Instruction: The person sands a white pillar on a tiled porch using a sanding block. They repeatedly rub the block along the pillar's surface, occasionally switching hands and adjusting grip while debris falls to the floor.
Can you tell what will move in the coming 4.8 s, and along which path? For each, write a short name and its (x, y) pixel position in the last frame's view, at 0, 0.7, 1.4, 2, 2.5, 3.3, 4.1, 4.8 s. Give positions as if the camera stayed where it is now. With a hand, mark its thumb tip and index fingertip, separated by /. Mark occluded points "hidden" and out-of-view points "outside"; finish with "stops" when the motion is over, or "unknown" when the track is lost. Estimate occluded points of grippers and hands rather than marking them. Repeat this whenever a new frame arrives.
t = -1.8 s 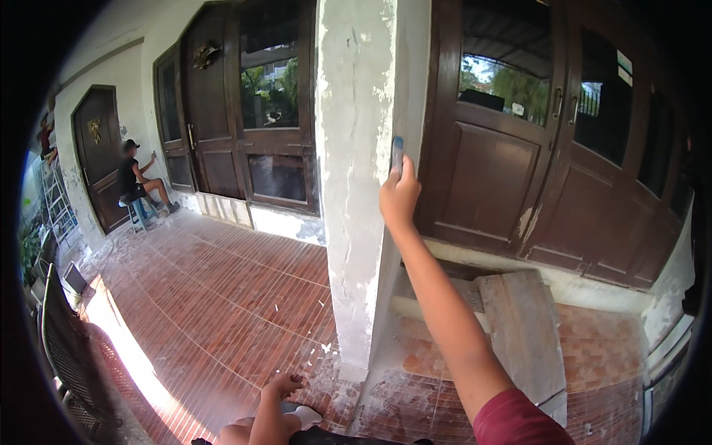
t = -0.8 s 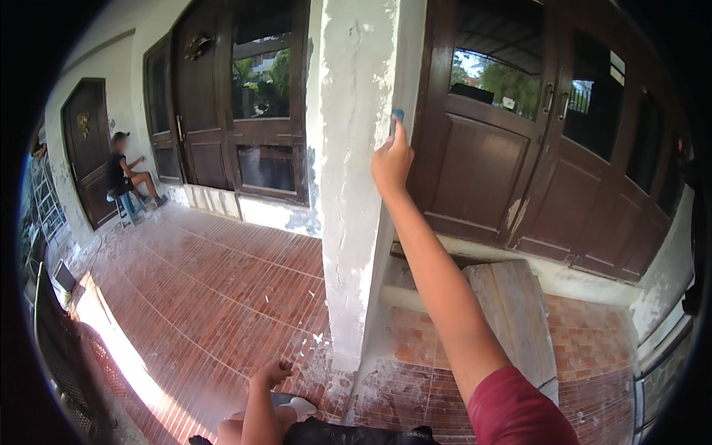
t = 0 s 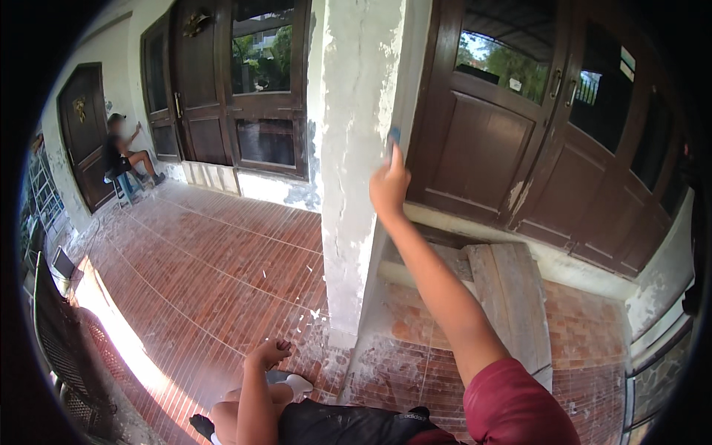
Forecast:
blue-grey sanding block: (393, 145) (391, 168) (386, 209) (381, 234) (382, 233) (380, 240) (385, 211) (389, 184)
red sandpaper sheet: (283, 347) (283, 346) (284, 343) (286, 340) (283, 340) (284, 342) (283, 345) (219, 337)
left hand: (289, 354)/(284, 353) (291, 351)/(283, 350) (294, 350)/(285, 350) (294, 347)/(286, 345) (293, 348)/(283, 346) (292, 349)/(282, 347) (291, 352)/(281, 350) (203, 319)/(211, 324)
right hand: (389, 159)/(393, 137) (387, 180)/(392, 160) (383, 219)/(388, 202) (378, 242)/(382, 229) (378, 241)/(382, 226) (376, 250)/(381, 237) (380, 221)/(387, 201) (389, 190)/(393, 171)

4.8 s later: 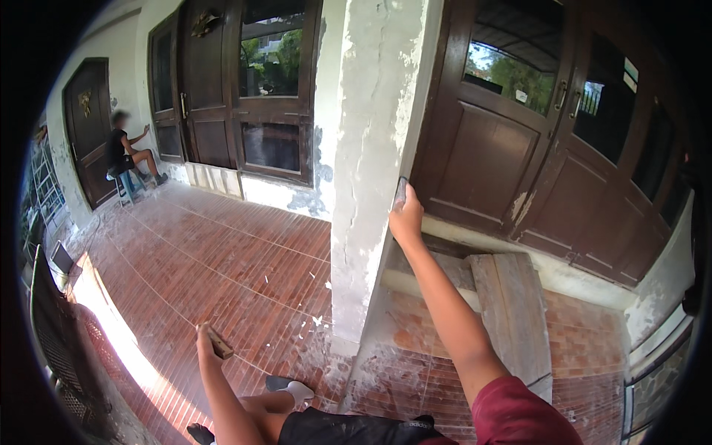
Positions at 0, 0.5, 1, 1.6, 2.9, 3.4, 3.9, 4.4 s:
blue-grey sanding block: (400, 192) (397, 214) (338, 346) (327, 344) hidden hidden (335, 343) hidden
red sandpaper sheet: (221, 342) (237, 335) (312, 344) (324, 344) (335, 328) (331, 332) (335, 332) (399, 243)
worn brown sanding block: (217, 345) (233, 340) (305, 327) (312, 341) (299, 339) (311, 347) (312, 348) (292, 345)
left hand: (206, 323)/(214, 328) (228, 320)/(234, 323) (321, 336)/(314, 333) (309, 324)/(321, 333) (276, 320)/(292, 321) (325, 331)/(323, 327) (325, 331)/(321, 328) (295, 322)/(287, 321)
right hand: (400, 199)/(405, 180) (398, 222)/(401, 207) (341, 343)/(335, 336) (333, 342)/(325, 345) (345, 331)/(340, 333) (333, 335)/(333, 326) (336, 334)/(333, 327) (394, 251)/(400, 243)

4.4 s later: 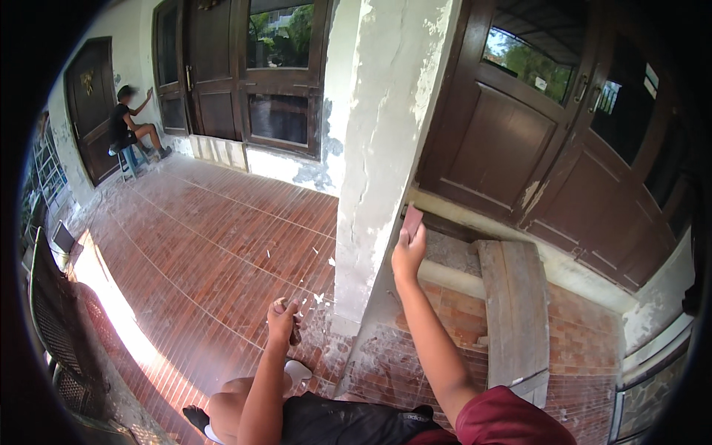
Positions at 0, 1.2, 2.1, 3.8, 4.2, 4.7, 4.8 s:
red sandpaper sheet: (411, 224) (411, 183) (425, 140) (404, 207) (399, 220) (395, 232) (392, 237)
worn brown sanding block: (291, 326) (257, 318) stops
left hand: (296, 302)/(288, 300) (248, 294)/(250, 301) stops
right hand: (405, 232)/(411, 223) (408, 193)/(415, 173) (419, 153)/(423, 137) (398, 212)/(405, 199) (396, 230)/(403, 214) (389, 243)/(396, 230) (389, 246)/(395, 235)

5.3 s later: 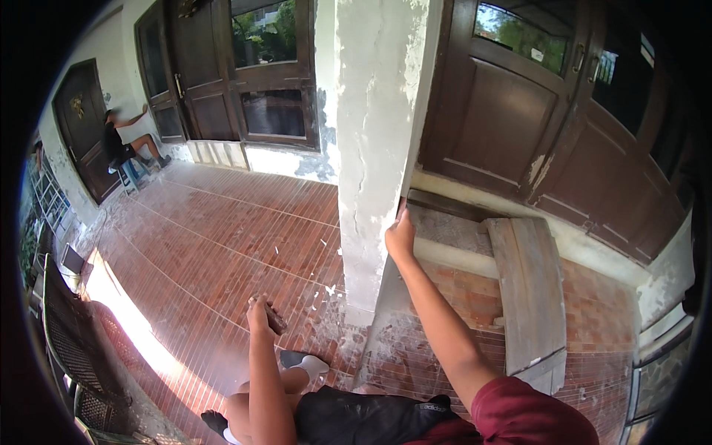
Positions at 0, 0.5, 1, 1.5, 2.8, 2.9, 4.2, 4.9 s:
blue-grey sanding block: hidden hidden (411, 165) hidden hidden hidden hidden (360, 313)
red sandpaper sheet: (402, 210) (407, 185) (405, 168) (421, 110) (401, 212) (398, 226) (328, 322) (334, 321)
worn brown sanding block: (273, 318) (272, 320) (271, 321) (267, 325) (277, 321) (278, 322) (304, 318) (313, 319)
left hand: (264, 297)/(267, 302) (263, 298)/(265, 302) (262, 299)/(264, 303) (257, 304)/(257, 306) (266, 299)/(271, 305) (269, 300)/(274, 306) (318, 308)/(305, 294) (328, 309)/(316, 296)
right hand: (398, 220)/(404, 204) (404, 198)/(414, 181) (403, 183)/(409, 163) (418, 128)/(422, 109) (400, 218)/(400, 200) (394, 234)/(393, 217) (335, 324)/(331, 322) (356, 313)/(358, 310)

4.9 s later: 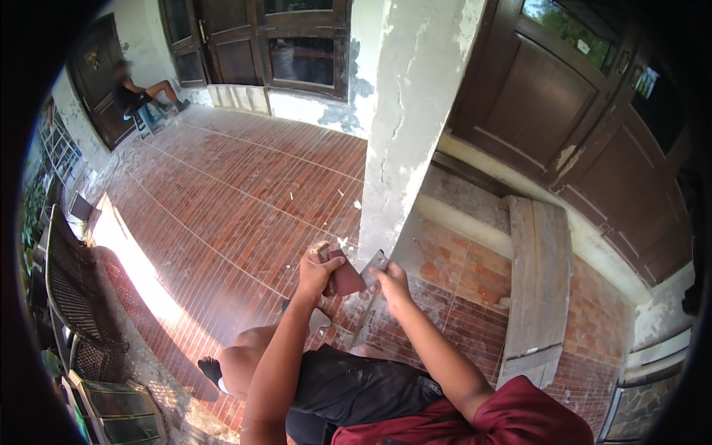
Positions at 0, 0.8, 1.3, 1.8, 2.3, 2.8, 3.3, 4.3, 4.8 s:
blue-grey sanding block: (375, 268) (437, 186) (467, 77) (457, 108) (460, 94) (475, 50) (480, 39) outside outside
red sandpaper sheet: (346, 274) (325, 261) (328, 262) (328, 263) (321, 264) (316, 267) (318, 264) (318, 270) (315, 272)
worn brown sanding block: (325, 269) (310, 270) (311, 270) (313, 269) (309, 271) (305, 272) stops
left hand: (343, 259)/(330, 244) (316, 246)/(306, 238) (321, 249)/(309, 238) (324, 249)/(314, 239) (317, 249)/(309, 245) (311, 252)/(303, 248) (313, 249)/(304, 245) (317, 255)/(306, 252) (314, 255)/(302, 248)
right hand: (371, 268)/(373, 265) (445, 182)/(446, 169) (460, 92)/(465, 66) (458, 108)/(464, 81) (457, 113)/(460, 88) (473, 69)/(477, 44) (477, 47)/(482, 24) outside outside

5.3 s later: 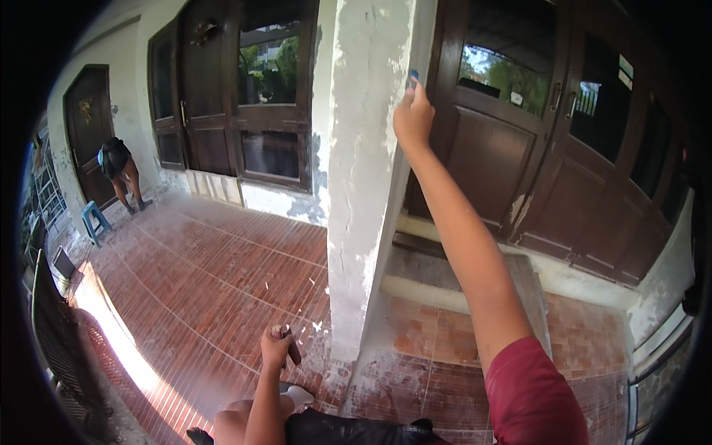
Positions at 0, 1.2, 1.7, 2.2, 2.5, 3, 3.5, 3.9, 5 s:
blue-grey sanding block: (411, 86) (414, 84) (404, 143) (392, 208) (387, 236) (380, 271) (379, 275) (381, 274) (389, 232)
left hand: (292, 338)/(281, 333) (302, 344)/(288, 332) (300, 346)/(286, 330) (301, 347)/(288, 336) (300, 348)/(288, 337) (305, 350)/(294, 337) stops
right hand: (408, 94)/(413, 81) (413, 89)/(415, 79) (404, 146)/(404, 138) (391, 213)/(391, 207) (386, 238)/(385, 235) (382, 269)/(382, 267) (381, 272)/(381, 270) (381, 274)/(382, 270) (389, 235)/(391, 232)

